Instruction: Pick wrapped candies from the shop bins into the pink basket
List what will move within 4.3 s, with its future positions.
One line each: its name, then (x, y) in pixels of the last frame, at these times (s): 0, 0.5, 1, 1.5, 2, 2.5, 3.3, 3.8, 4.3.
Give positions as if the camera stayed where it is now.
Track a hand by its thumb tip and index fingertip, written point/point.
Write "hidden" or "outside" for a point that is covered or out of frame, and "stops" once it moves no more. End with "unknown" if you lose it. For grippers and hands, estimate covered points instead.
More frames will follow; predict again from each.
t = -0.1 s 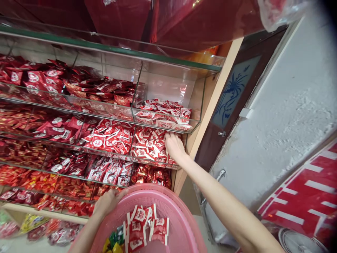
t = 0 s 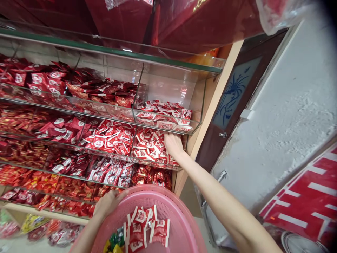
pink plastic basket: (144, 228) (144, 233) (144, 244) (144, 245) (144, 231) (143, 228) (144, 231) (145, 241) (144, 245)
red and white wrapped candy: hidden hidden (149, 186) (158, 221) (158, 218) stops
right hand: (167, 139)/(164, 137) (164, 135)/(157, 131) (155, 194)/(147, 178) (166, 225)/(160, 215) (159, 173)/(157, 171) (167, 146)/(166, 141) (169, 143)/(168, 141) (175, 141)/(172, 141) (151, 190)/(151, 194)

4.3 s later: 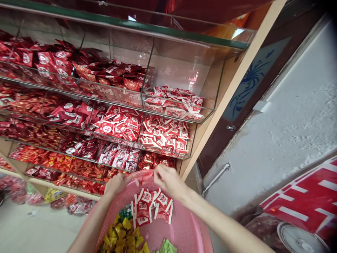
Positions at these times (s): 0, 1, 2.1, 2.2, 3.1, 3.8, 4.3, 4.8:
pink plastic basket: (149, 221) (149, 212) (149, 221) (150, 221) (148, 225) (147, 227) (148, 226) (148, 223)
red and white wrapped candy: (157, 177) (163, 199) (163, 199) (163, 199) (163, 199) (163, 199) (163, 199) hidden
red and white wrapped candy: hidden hidden hidden hidden (155, 193) (152, 214) (153, 216) (155, 220)
right hand: (157, 174)/(157, 178) (155, 183)/(158, 181) (172, 135)/(172, 130) (172, 134)/(173, 129) (158, 196)/(157, 189) (152, 222)/(150, 215) (153, 218)/(152, 213) unknown

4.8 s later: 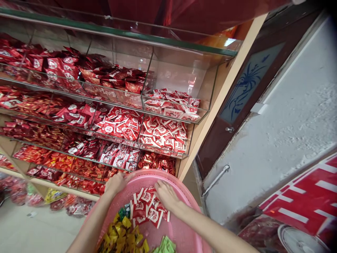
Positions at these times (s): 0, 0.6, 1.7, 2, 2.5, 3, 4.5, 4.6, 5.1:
pink plastic basket: (147, 220) (149, 210) (149, 220) (147, 225) (147, 228) (151, 218) (151, 228) stops
red and white wrapped candy: hidden hidden (155, 182) (159, 211) (155, 215) (161, 215) (161, 215) (161, 215) hidden
red and white wrapped candy: hidden hidden hidden hidden hidden hidden (160, 135) (153, 147) (153, 203)

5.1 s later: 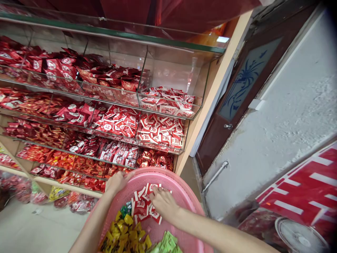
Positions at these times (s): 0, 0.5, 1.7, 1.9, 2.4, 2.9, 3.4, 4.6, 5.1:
pink plastic basket: (150, 219) (148, 215) (146, 211) (147, 211) (147, 212) (147, 212) (149, 210) (150, 218) (151, 220)
red and white wrapped candy: hidden hidden (162, 133) (163, 129) (160, 186) (160, 188) (163, 188) (163, 188) hidden
red and white wrapped candy: hidden hidden hidden hidden hidden hidden hidden (162, 141) (152, 185)
right hand: (157, 200)/(154, 199) (150, 203)/(151, 195) (163, 139)/(160, 127) (160, 135)/(160, 123) (158, 190)/(155, 182) (162, 190)/(160, 188) (162, 140)/(154, 138) (160, 146)/(152, 133) (156, 190)/(148, 182)

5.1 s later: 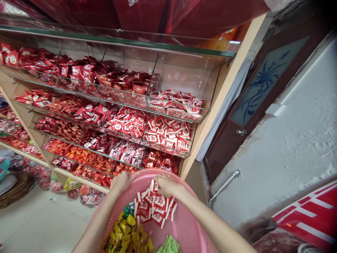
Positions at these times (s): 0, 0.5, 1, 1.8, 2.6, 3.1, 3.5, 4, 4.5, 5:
pink plastic basket: (153, 220) (152, 216) (151, 210) (147, 208) (150, 215) (149, 216) (148, 212) (146, 205) (144, 202) (147, 211)
red and white wrapped candy: hidden hidden hidden (151, 124) (146, 172) (140, 188) (137, 193) (136, 189) stops
left hand: (138, 173)/(130, 181) (137, 173)/(129, 180) (139, 173)/(131, 179) (135, 174)/(127, 181) (135, 172)/(127, 178) (135, 171)/(127, 179) (133, 171)/(126, 179) (131, 171)/(125, 177) (129, 173)/(122, 180) (131, 171)/(124, 179)
right hand: (159, 191)/(152, 182) (157, 188)/(153, 184) (154, 188)/(150, 188) (152, 127)/(152, 120) (149, 176)/(147, 169) (142, 191)/(139, 187) (140, 185)/(138, 183) (165, 128)/(164, 128) (164, 120)/(163, 121) (162, 148)/(161, 152)

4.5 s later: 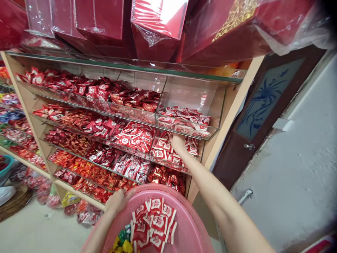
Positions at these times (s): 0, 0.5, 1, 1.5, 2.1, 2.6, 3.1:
pink plastic basket: (150, 228) (152, 239) (152, 242) (151, 240) (152, 232) (152, 239) (149, 241)
red and white wrapped candy: hidden (163, 162) (147, 206) (146, 205) (147, 203) stops
red and white wrapped candy: hidden hidden hidden hidden hidden (170, 145) (160, 177)
left hand: (134, 190)/(126, 198) (136, 188)/(128, 197) (138, 188)/(129, 196) stops
right hand: (171, 135)/(170, 136) (171, 166)/(170, 170) (156, 203)/(156, 206) (147, 211)/(145, 212) (163, 161)/(158, 157) (171, 152)/(169, 147) (164, 185)/(163, 180)

